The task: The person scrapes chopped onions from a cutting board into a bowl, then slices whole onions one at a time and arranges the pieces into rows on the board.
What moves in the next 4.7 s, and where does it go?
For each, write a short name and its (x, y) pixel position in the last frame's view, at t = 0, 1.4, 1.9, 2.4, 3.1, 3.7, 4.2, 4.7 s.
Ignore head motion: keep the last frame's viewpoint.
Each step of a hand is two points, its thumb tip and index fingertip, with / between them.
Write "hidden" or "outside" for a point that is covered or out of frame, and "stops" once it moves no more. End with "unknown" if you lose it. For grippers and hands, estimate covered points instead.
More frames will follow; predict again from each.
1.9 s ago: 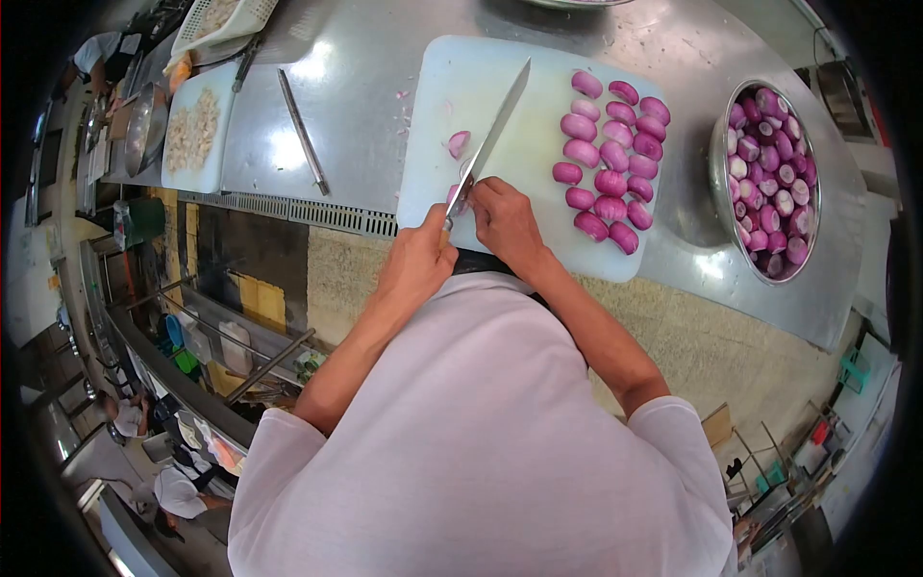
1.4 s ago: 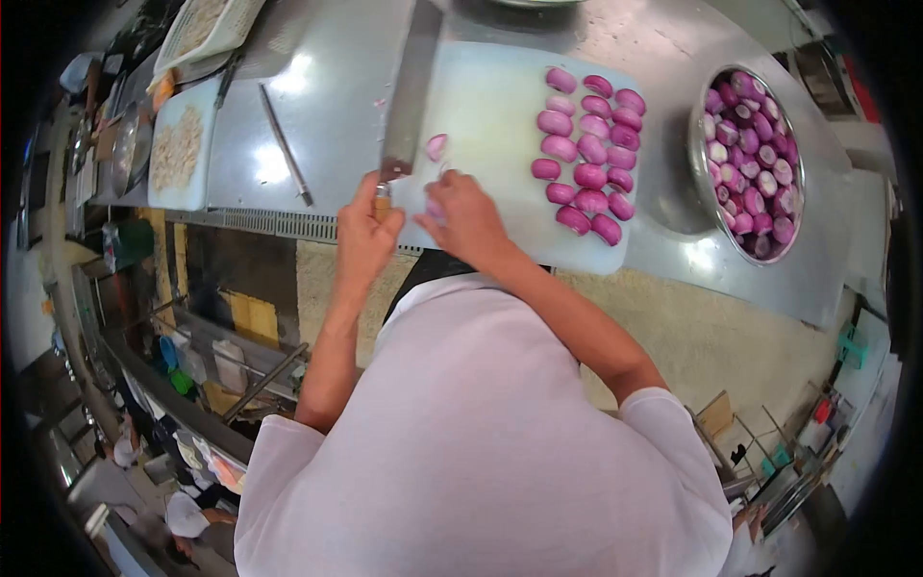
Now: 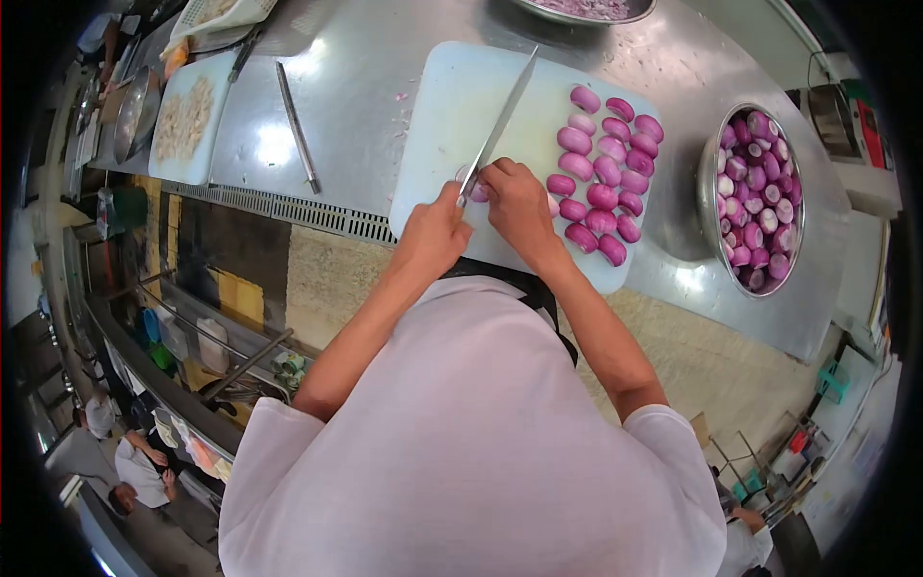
cleaver with wooden handle: (499, 124) (523, 128) (461, 106) (446, 113) (453, 114) (447, 148) (461, 155) (478, 113)
red onion half: (477, 189) (481, 187) (473, 181) (562, 91) stops
dark purple peeled onion: hidden hidden hidden hidden (774, 163) (536, 147) (473, 162) (472, 166)
left hand: (460, 216)/(459, 187) (470, 226)/(474, 191) (430, 201)/(432, 175) (422, 205)/(421, 179) (422, 206)/(423, 174) (412, 243)/(413, 217) (407, 267)/(408, 225) (436, 202)/(431, 182)
right hand: (497, 187)/(486, 177) (503, 192)/(497, 187) (484, 183)/(484, 170) (577, 101)/(565, 85) (768, 164)/(778, 151) (545, 145)/(548, 127) (491, 156)/(487, 150) (470, 178)/(471, 149)

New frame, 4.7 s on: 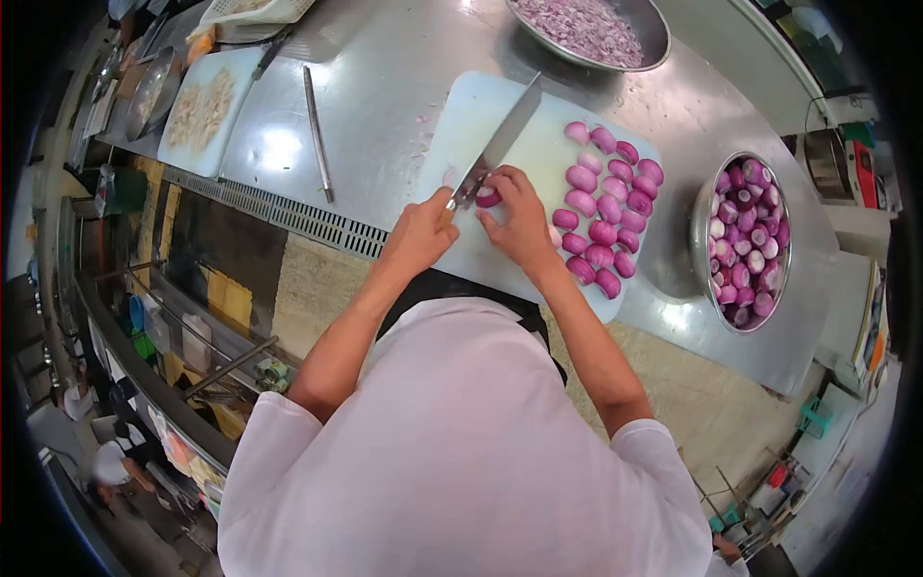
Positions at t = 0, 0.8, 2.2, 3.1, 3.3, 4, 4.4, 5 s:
cleaver with wooden handle: (498, 144) (499, 150) (508, 139) (425, 125) (432, 130) (489, 147) (504, 141) (513, 144)
dark purple peeled onion: (487, 195) (470, 216) (475, 212) (567, 149) stops
red onion half: hidden (460, 174) (460, 174) (458, 181) (494, 188) (473, 201) (477, 206) (482, 198)
left hand: (449, 225)/(446, 206) (447, 244)/(446, 217) (453, 235)/(458, 202) (403, 225)/(408, 200) (409, 230)/(412, 207) (439, 243)/(439, 215) (457, 234)/(454, 211) (469, 235)/(468, 209)
right hand: (484, 205)/(488, 178) (489, 210)/(481, 203) (496, 214)/(499, 209) (454, 194)/(455, 168) (486, 200)/(492, 179) (487, 197)/(480, 187) (491, 198)/(485, 194) (498, 201)/(493, 197)

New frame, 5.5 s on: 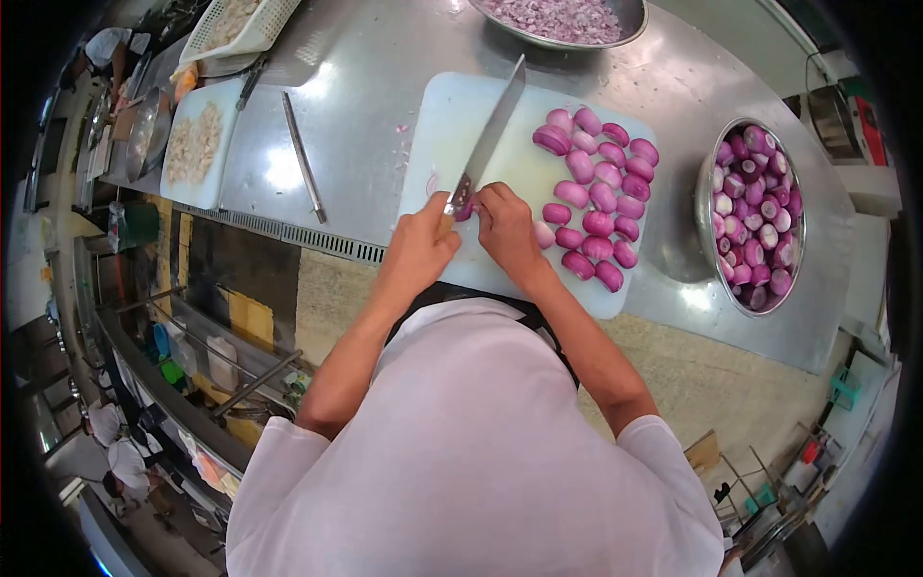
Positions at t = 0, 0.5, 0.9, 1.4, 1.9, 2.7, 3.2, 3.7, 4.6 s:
cleaver with wooden handle: (487, 137) (413, 152) (414, 150) (431, 167) (436, 164) (451, 166) (459, 172) (462, 176) (466, 179)
red onion half: (463, 206) (482, 155) (448, 165) (446, 167) (452, 165) (455, 165) (461, 166) stops
left hand: (450, 229)/(448, 204) (400, 234)/(394, 226) (400, 215)/(392, 221) (412, 225)/(405, 235) (416, 229)/(407, 238) (411, 239)/(405, 240) (411, 245)/(405, 245) stops
right hand: (485, 202)/(480, 198) (500, 159)/(488, 139) (473, 156)/(461, 144) (474, 156)/(461, 150) (477, 158)/(464, 152) (483, 163)/(473, 154) (484, 167)/(476, 156) (485, 167)/(482, 160) (488, 170)/(486, 165)

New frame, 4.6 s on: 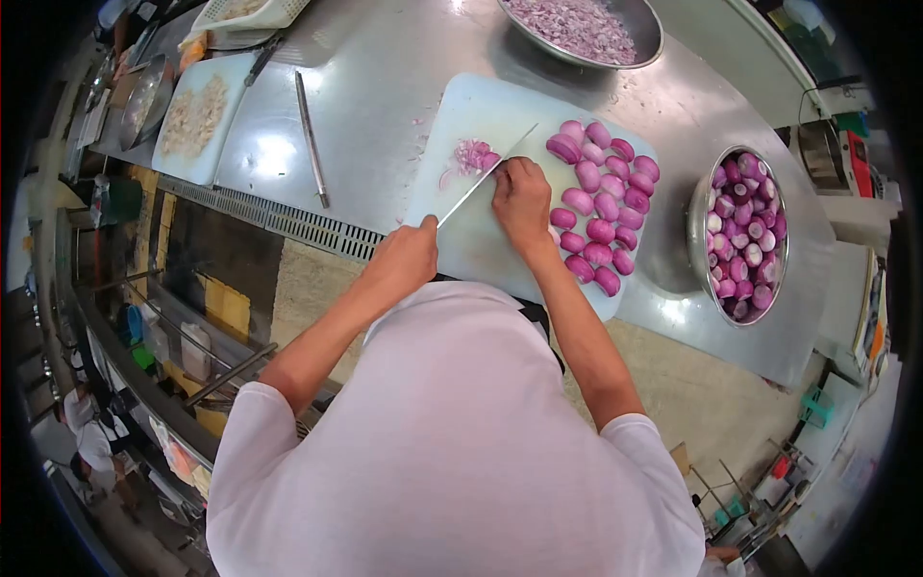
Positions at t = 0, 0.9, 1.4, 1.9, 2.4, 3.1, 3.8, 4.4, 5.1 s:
dark purple peeled onion: (562, 149) (562, 149) (562, 149) (562, 149) (562, 149) (514, 168) stops
left hand: (427, 242)/(421, 240) (435, 240)/(430, 239) (428, 246)/(424, 242) (433, 255)/(430, 252) (437, 251)/(433, 248) (437, 224)/(431, 218) (449, 238)/(439, 231) stops
right hand: (504, 171)/(503, 165) (509, 170)/(504, 162) (507, 174)/(503, 166) (509, 177)/(507, 171) (522, 183)/(520, 176) (520, 172)/(522, 154) (521, 159)/(510, 147) (525, 163)/(517, 152) (530, 167)/(524, 155)

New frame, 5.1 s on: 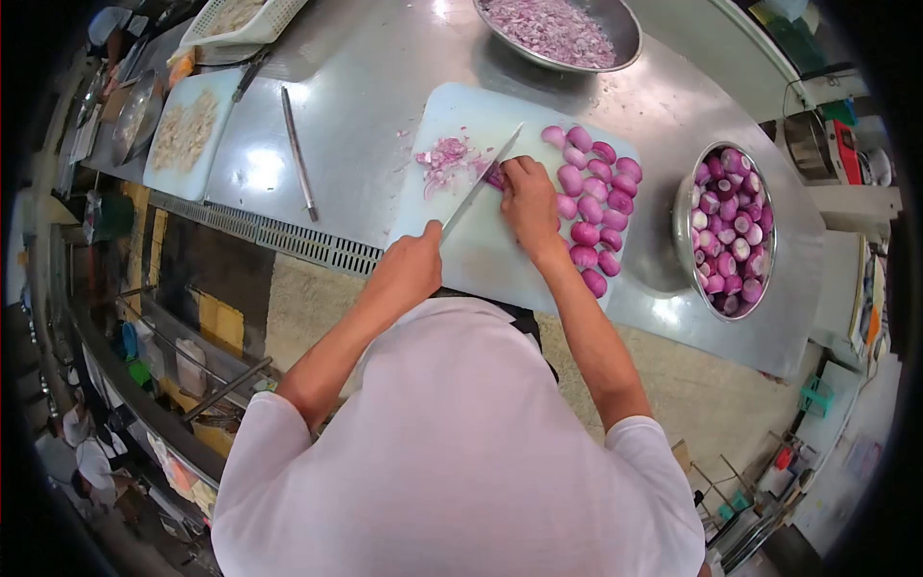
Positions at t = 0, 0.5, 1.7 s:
cleaver with wooden handle: (480, 182) (487, 182) (498, 188)
right hand: (512, 174)/(506, 162) (513, 178)/(511, 168) (521, 186)/(519, 179)

